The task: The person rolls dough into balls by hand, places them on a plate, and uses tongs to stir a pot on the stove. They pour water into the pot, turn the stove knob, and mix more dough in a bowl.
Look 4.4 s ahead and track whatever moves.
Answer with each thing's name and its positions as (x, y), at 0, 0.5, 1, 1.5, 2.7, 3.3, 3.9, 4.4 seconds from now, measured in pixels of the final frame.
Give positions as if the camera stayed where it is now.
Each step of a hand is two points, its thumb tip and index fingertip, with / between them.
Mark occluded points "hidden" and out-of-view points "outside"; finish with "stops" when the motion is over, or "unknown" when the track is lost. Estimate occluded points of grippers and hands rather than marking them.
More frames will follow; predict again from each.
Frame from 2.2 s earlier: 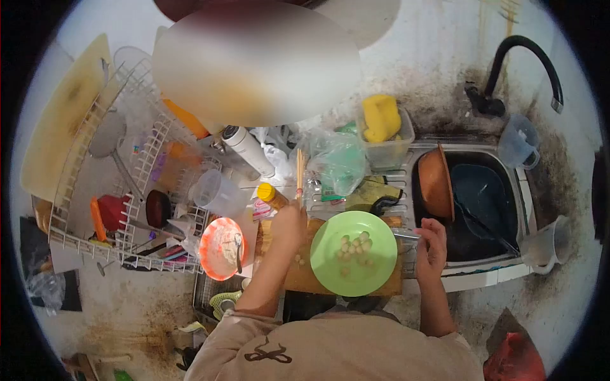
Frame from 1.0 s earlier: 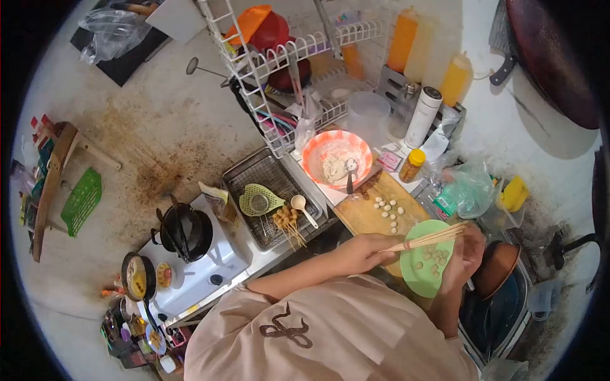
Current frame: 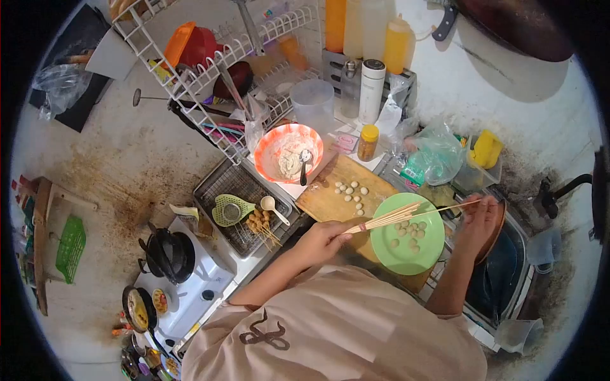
bundle of bamboo skewers: (383, 220) (390, 223) (396, 211) (388, 165) stops
single bamboo skewer: (448, 208) (438, 210) (421, 204) (439, 216) (385, 226) hidden hidden hidden
left hand: (351, 235)/(358, 224) (358, 238)/(364, 227) (369, 229)/(373, 217) (387, 181)/(389, 172) (359, 234)/(369, 231) (309, 258)/(313, 259) (167, 280)/(173, 281) (161, 286)/(166, 289)
right hand: (483, 200)/(482, 197) (465, 203)/(467, 199) (435, 208)/(437, 200) (458, 222)/(458, 212) (413, 227)/(409, 216) (430, 227)/(432, 220) (210, 289)/(205, 288) (191, 294)/(194, 291)

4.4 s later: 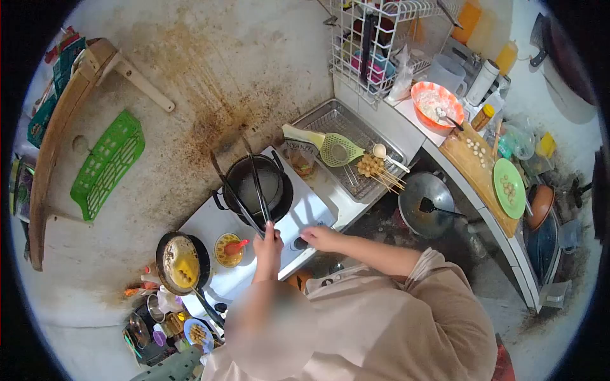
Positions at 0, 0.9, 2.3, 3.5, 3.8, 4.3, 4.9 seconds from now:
black tongs: (247, 190) (267, 182) (263, 198) (251, 204) (253, 196) (254, 203) (257, 203)
left hand: (268, 222)/(274, 227) (287, 265)/(296, 262) (298, 264)/(300, 258) stops
right hand: (299, 237)/(297, 234) (282, 189)/(295, 168) (272, 199)/(272, 184) (268, 207)/(268, 202) (269, 199)/(270, 195) (267, 200)/(268, 199) (269, 208)/(275, 197)

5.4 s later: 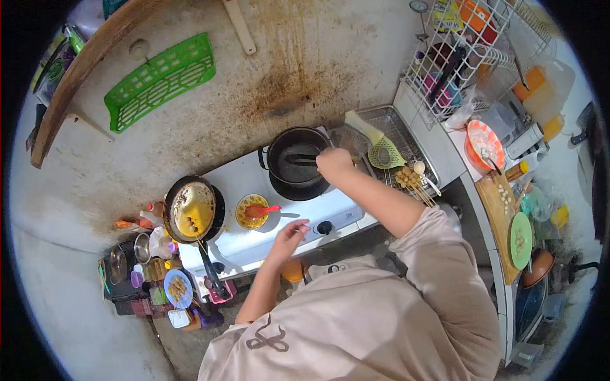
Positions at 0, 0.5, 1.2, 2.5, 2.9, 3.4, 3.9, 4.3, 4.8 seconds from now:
black tongs: (304, 160) (298, 171) (302, 161) (296, 166) (298, 161) (303, 158) (301, 160) (309, 172) (344, 175)
left hand: (305, 229)/(308, 222) (262, 170)/(254, 146) (265, 173)/(258, 147) (266, 172)/(260, 146) (265, 173)/(259, 147) (265, 172)/(258, 147) (266, 172)/(259, 147) (265, 170)/(255, 146) (303, 239)/(307, 234)
right hand: (321, 172)/(327, 165) (323, 178)/(325, 175) (320, 172)/(319, 169) (313, 183)/(312, 178) (316, 175)/(317, 172) (321, 170)/(321, 169) (318, 171)/(320, 167) (331, 171)/(330, 166) (366, 199)/(370, 179)

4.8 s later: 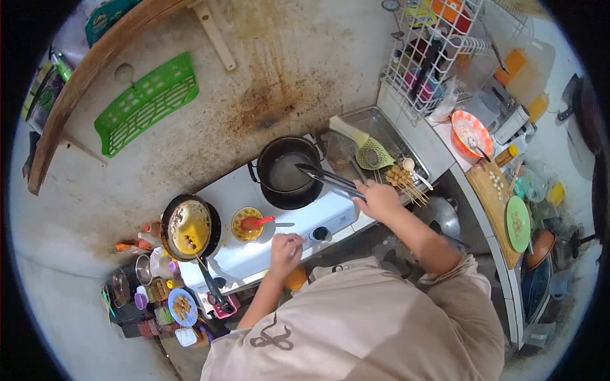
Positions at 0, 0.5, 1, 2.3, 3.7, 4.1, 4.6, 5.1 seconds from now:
black tongs: (332, 180) (376, 167) (398, 161) (319, 165) (302, 158) (296, 165) (292, 163) (291, 167)
left hand: (299, 246)/(302, 241) (315, 248)/(319, 244) (347, 253)/(351, 248) (251, 182)/(238, 160) (250, 175)/(246, 160) stops
right hand: (356, 201)/(358, 181) (392, 194)/(396, 182) (415, 179)/(425, 167) (343, 164)/(338, 149) (317, 165)/(316, 164) (310, 172)/(312, 171) stops

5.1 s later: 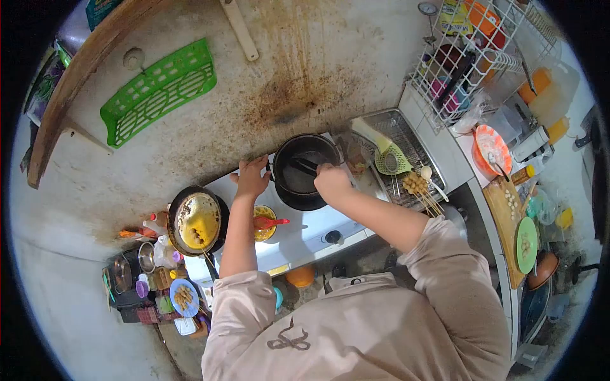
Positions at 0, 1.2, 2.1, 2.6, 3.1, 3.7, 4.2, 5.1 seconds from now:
black tongs: (308, 167) (359, 172) (411, 158) (415, 170) stops
black two-handled pot: (307, 167) (307, 167) (307, 167) (307, 167) (306, 167) (309, 174) (376, 185) (536, 323)
left hand: (268, 175)/(266, 157) (234, 191)/(227, 177) (264, 225)/(261, 216) (268, 218)/(266, 210) (253, 254)/(252, 244) (248, 270)/(249, 261) (283, 247)/(288, 240) (468, 271)/(471, 273)
right hand: (328, 177)/(328, 174) (384, 196)/(386, 176) (421, 178)/(433, 164) (404, 168)/(402, 159) (336, 143)/(338, 150) (328, 145)/(333, 159) (414, 164)/(414, 180) (546, 353)/(537, 357)

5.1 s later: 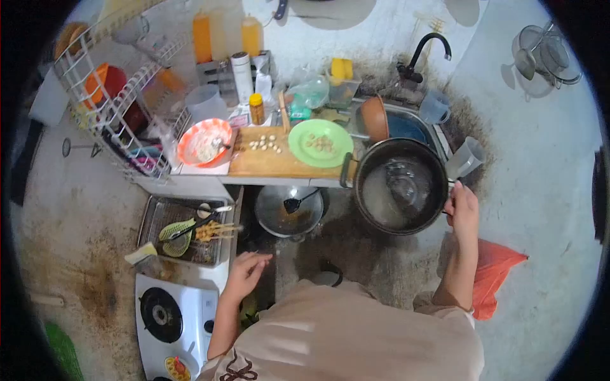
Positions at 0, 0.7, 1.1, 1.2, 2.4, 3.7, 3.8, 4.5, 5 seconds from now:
black two-handled pot: (400, 186) (436, 123) (428, 115) (425, 116) (412, 126) (401, 133) (401, 133) (429, 127) (318, 140)
left hand: (262, 263)/(268, 258) (277, 196)/(279, 192) (240, 182)/(242, 179) (235, 171)/(236, 167) (268, 123)/(272, 122) (284, 122)/(290, 121) (284, 123)/(290, 122) (315, 124)/(315, 120) (267, 167)/(247, 162)
right hand: (459, 181)/(453, 199) (461, 125)/(459, 135) (448, 125)/(445, 132) (446, 126)/(442, 133) (425, 140)/(428, 146) (415, 161)/(420, 159) (418, 159)/(423, 157) (463, 135)/(458, 140) (352, 110)/(354, 123)

